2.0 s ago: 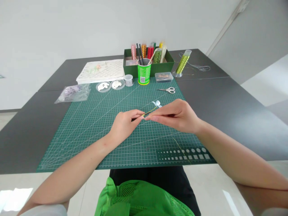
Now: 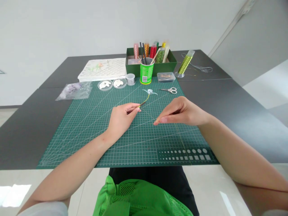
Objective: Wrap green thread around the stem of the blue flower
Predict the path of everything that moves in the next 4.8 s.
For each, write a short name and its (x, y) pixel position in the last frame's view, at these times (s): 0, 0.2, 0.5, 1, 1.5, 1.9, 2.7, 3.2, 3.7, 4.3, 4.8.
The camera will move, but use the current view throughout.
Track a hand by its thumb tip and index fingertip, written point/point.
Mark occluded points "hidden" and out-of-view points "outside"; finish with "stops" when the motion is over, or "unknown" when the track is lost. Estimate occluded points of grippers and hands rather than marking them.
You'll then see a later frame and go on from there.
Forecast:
blue flower with stem: (146, 100) (147, 101) (158, 118) (163, 124) (159, 114) (155, 106) (148, 100) (148, 99) (147, 98) (156, 120) (164, 131)
green thread strand: (177, 132) (178, 132) (178, 129) (177, 131) (175, 128) (174, 124) (178, 140) (182, 144) (182, 143) (180, 136) (179, 138)
left hand: (139, 108)/(142, 107) (140, 109)/(143, 108) (148, 122)/(151, 122) (151, 127)/(152, 128) (148, 119)/(151, 116) (145, 113)/(147, 111) (140, 109)/(143, 106) (140, 109)/(143, 106) (140, 108)/(142, 105) (147, 123)/(151, 124) (152, 132)/(155, 135)
right hand: (159, 123)/(154, 126) (160, 124)/(156, 127) (156, 104)/(150, 102) (154, 103)/(148, 103) (152, 111)/(151, 113) (160, 94)/(164, 93) (148, 112)/(142, 109) (147, 114)/(139, 109) (151, 109)/(146, 107) (155, 109)/(156, 114) (153, 111)/(156, 114)

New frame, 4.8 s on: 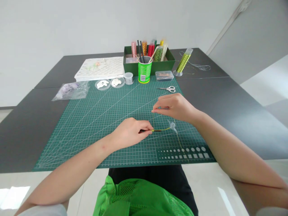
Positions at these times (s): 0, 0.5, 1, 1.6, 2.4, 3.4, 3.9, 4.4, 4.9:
blue flower with stem: (162, 130) (148, 99) (142, 98) (156, 118) (158, 113) (146, 100) (155, 119) (162, 128) (153, 106)
green thread strand: (178, 137) (174, 129) (175, 132) (174, 131) (174, 130) (177, 140) (181, 134) (180, 135) (172, 129)
left hand: (151, 131)/(153, 134) (140, 108)/(141, 103) (136, 106)/(139, 104) (146, 122)/(150, 123) (147, 118)/(150, 113) (139, 109)/(141, 106) (146, 122)/(147, 125) (149, 129)/(151, 131) (142, 113)/(144, 114)
right hand: (152, 111)/(154, 113) (149, 111)/(151, 115) (149, 115)/(148, 119) (151, 105)/(145, 107) (152, 112)/(151, 114) (144, 114)/(144, 119) (153, 104)/(152, 111) (153, 102)/(152, 105) (152, 107)/(150, 107)

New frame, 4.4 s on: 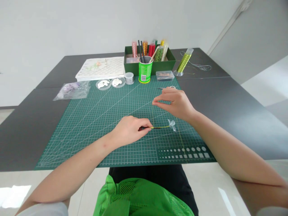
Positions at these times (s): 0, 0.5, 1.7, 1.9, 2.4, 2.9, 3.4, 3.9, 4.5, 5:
blue flower with stem: (162, 127) (153, 106) (145, 107) (149, 114) (156, 123) (160, 121) (159, 117) (161, 122) (147, 98) (144, 100)
green thread strand: (180, 134) (173, 129) (175, 135) (176, 135) (176, 133) (176, 135) (175, 133) (176, 136) (173, 129) (172, 133)
left hand: (150, 129)/(151, 130) (142, 113)/(144, 113) (138, 112)/(139, 114) (140, 117)/(141, 119) (144, 123)/(146, 126) (146, 123)/(148, 123) (145, 118)/(146, 119) (147, 122)/(150, 122) (139, 107)/(141, 103) (137, 107)/(139, 105)
right hand: (153, 102)/(153, 105) (152, 106)/(151, 107) (152, 108)/(152, 110) (153, 106)/(154, 109) (153, 104)/(153, 107) (150, 106)/(151, 107) (150, 108)/(151, 110) (149, 107)/(149, 108) (150, 109)/(147, 112) (149, 115)/(146, 118)

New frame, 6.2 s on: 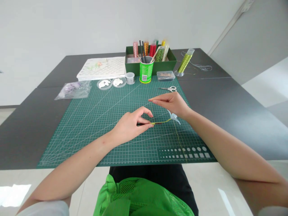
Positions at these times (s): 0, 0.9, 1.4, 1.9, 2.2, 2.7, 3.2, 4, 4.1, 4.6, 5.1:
blue flower with stem: (163, 122) (149, 97) (148, 96) (153, 106) (155, 122) (162, 129) (154, 104) (148, 108) (148, 116) (161, 129) (160, 115)
green thread strand: (176, 131) (171, 123) (179, 140) (179, 136) (176, 134) (178, 136) (174, 129) (177, 134) (177, 135) (177, 134) (176, 130)
left hand: (153, 125)/(151, 119) (140, 106)/(143, 103) (139, 106)/(143, 103) (144, 113)/(147, 110) (147, 125)/(149, 126) (151, 131)/(153, 133) (146, 112)/(147, 111) (143, 114)/(143, 115) (145, 119)/(146, 121) (151, 131)/(153, 133) (150, 120)/(151, 120)
right hand: (152, 102)/(147, 101) (158, 92)/(162, 96) (144, 112)/(140, 110) (152, 111)/(149, 114) (154, 111)/(157, 117) (153, 110)/(154, 113) (150, 109)/(150, 111) (152, 115)/(152, 116) (153, 113)/(154, 116) (152, 112)/(153, 114) (152, 110)/(154, 112)

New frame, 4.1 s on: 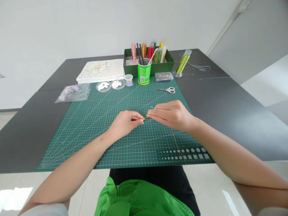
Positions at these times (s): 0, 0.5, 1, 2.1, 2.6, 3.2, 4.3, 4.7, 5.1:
blue flower with stem: (147, 118) (159, 131) (157, 116) (150, 120) (155, 128) (159, 121) (146, 114) (155, 124) (160, 128)
green thread strand: (175, 137) (175, 135) (174, 131) (175, 136) (175, 134) (173, 132) (175, 135) stops
left hand: (144, 121)/(144, 123) (149, 132)/(151, 135) (148, 122)/(149, 121) (143, 123)/(144, 125) (146, 131)/(148, 133) (150, 128)/(150, 127) (142, 118)/(144, 117) (146, 126)/(148, 128) (148, 129)/(150, 131)

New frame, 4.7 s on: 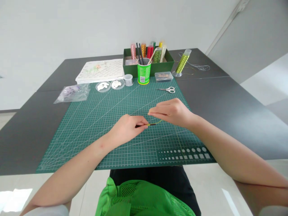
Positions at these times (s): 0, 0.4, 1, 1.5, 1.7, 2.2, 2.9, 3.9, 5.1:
blue flower with stem: (155, 124) (160, 128) (157, 128) (158, 128) (160, 129) (162, 124) (147, 101) (160, 126) (161, 129)
left hand: (146, 126)/(149, 128) (148, 129)/(150, 131) (148, 130)/(151, 132) (149, 131)/(151, 132) (149, 132)/(152, 133) (150, 128)/(153, 127) (140, 110)/(142, 106) (147, 128)/(151, 127) (148, 129)/(151, 132)
right hand: (151, 113)/(151, 117) (150, 115)/(150, 117) (152, 123)/(154, 126) (151, 118)/(152, 121) (151, 117)/(153, 119) (152, 115)/(154, 117) (150, 117)/(152, 122) (152, 115)/(153, 118) (152, 112)/(152, 114)

